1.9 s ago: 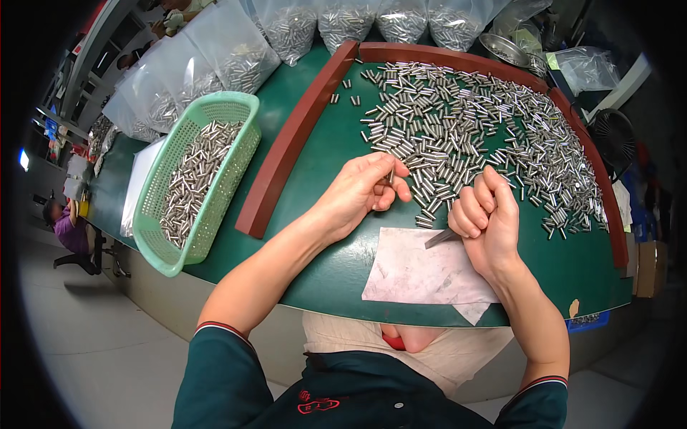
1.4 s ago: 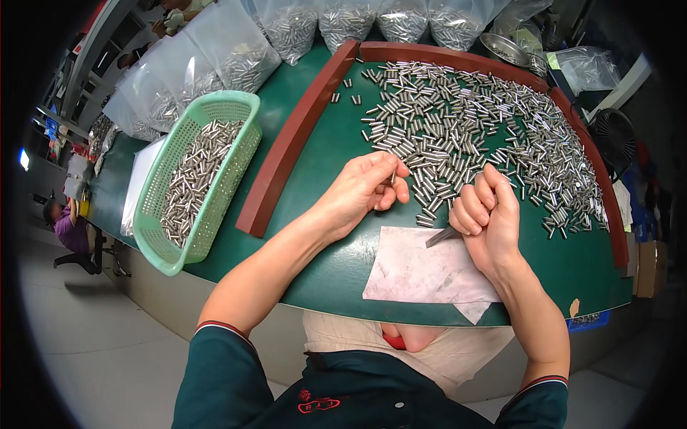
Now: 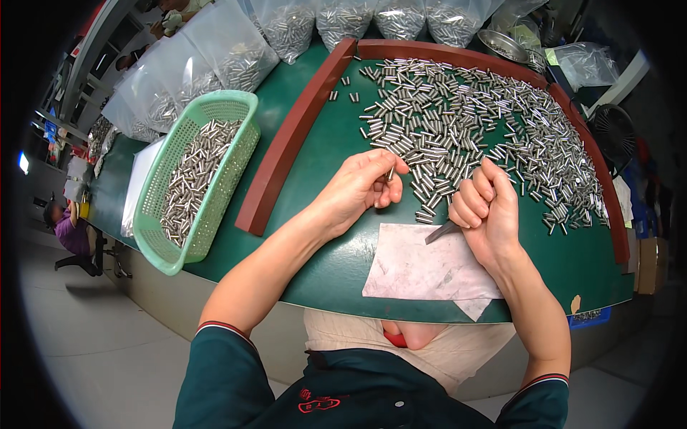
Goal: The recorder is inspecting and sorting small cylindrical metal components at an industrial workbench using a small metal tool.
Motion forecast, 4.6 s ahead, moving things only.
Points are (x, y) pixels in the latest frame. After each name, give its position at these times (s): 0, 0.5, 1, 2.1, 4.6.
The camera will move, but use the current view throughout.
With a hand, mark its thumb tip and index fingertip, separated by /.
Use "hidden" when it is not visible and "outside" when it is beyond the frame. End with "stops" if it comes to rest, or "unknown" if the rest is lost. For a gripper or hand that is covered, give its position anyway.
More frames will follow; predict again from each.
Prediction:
handful of small steel pins: (389, 176) (390, 175) (390, 174) (379, 163) (372, 138)
left hand: (393, 156)/(399, 174) (393, 155)/(400, 174) (393, 156)/(400, 174) (377, 148)/(393, 161) (373, 131)/(377, 151)

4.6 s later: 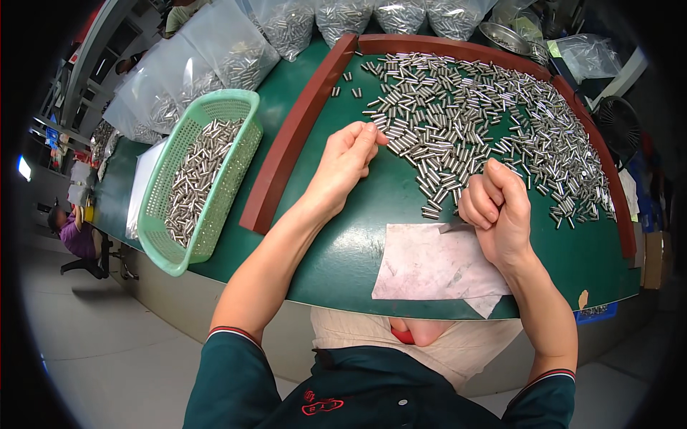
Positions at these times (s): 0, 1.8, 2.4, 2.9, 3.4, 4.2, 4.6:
handful of small steel pins: (376, 133) (381, 149) (392, 155) (403, 158) (401, 157) (394, 159) (393, 180)
left hand: (376, 126)/(381, 146) (388, 148)/(380, 140) (387, 143)/(403, 148) (400, 155)/(415, 158) (401, 157)/(415, 159) (403, 159)/(420, 163) (396, 156)/(420, 164)

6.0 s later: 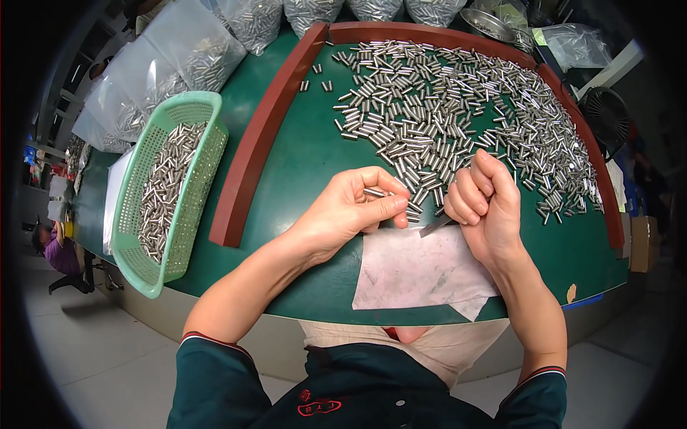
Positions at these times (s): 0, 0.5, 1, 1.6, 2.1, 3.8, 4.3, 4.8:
handful of small steel pins: (384, 196) (385, 204) (393, 219) (401, 234) (403, 234) (403, 236) (404, 230) (391, 187)
left hand: (404, 194)/(400, 201) (404, 208)/(404, 211) (411, 238)/(400, 228) (397, 238)/(390, 236) (396, 239)/(389, 236) (395, 238)/(388, 238) (396, 229)/(390, 226) (384, 182)/(396, 177)

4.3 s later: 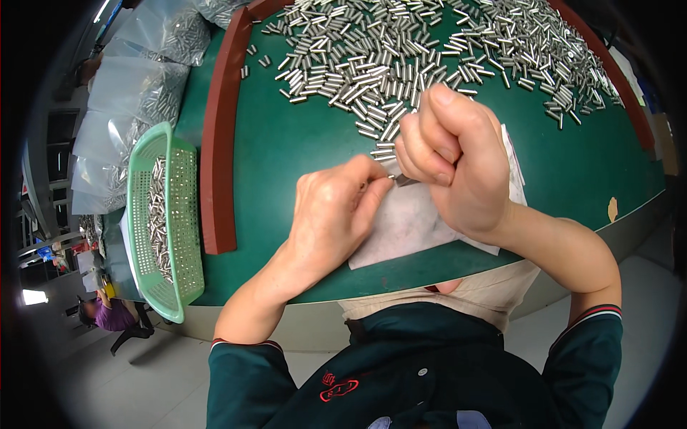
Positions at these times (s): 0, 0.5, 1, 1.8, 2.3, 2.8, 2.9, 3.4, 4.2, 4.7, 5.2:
handful of small steel pins: (388, 178) (348, 137) (345, 133) (339, 155) (345, 152) (355, 152) (352, 161) (336, 159) (319, 158) (246, 164) hidden
left hand: (379, 180)/(370, 179) (337, 135)/(350, 125) (332, 129)/(348, 126) (348, 138)/(366, 142) (363, 149)/(375, 144) (365, 151)/(374, 145) (371, 156)/(373, 156) (323, 124)/(359, 129) (296, 123)/(308, 120) (221, 126)/(250, 132) (143, 188)/(121, 171)

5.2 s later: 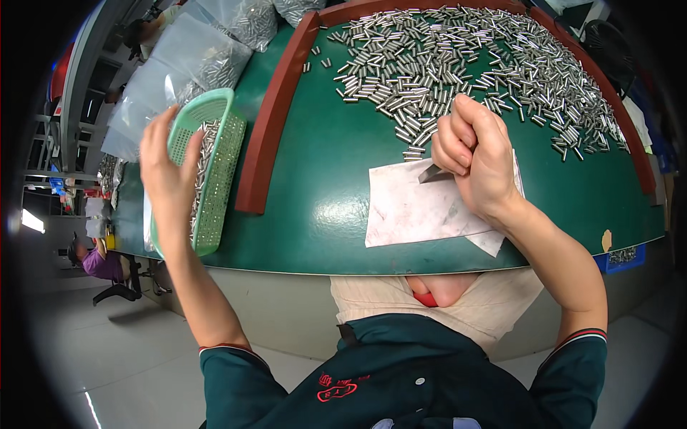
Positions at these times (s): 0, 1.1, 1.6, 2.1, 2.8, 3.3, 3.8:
few small steel pins: hidden hidden hidden (397, 125) (390, 118) (383, 115) (389, 114)
left hand: (193, 132)/(178, 111) (400, 158)/(401, 149) (399, 155)/(398, 151) (396, 129)/(401, 122) (389, 123)/(397, 119) (384, 121)/(389, 114) (384, 117)/(395, 118)

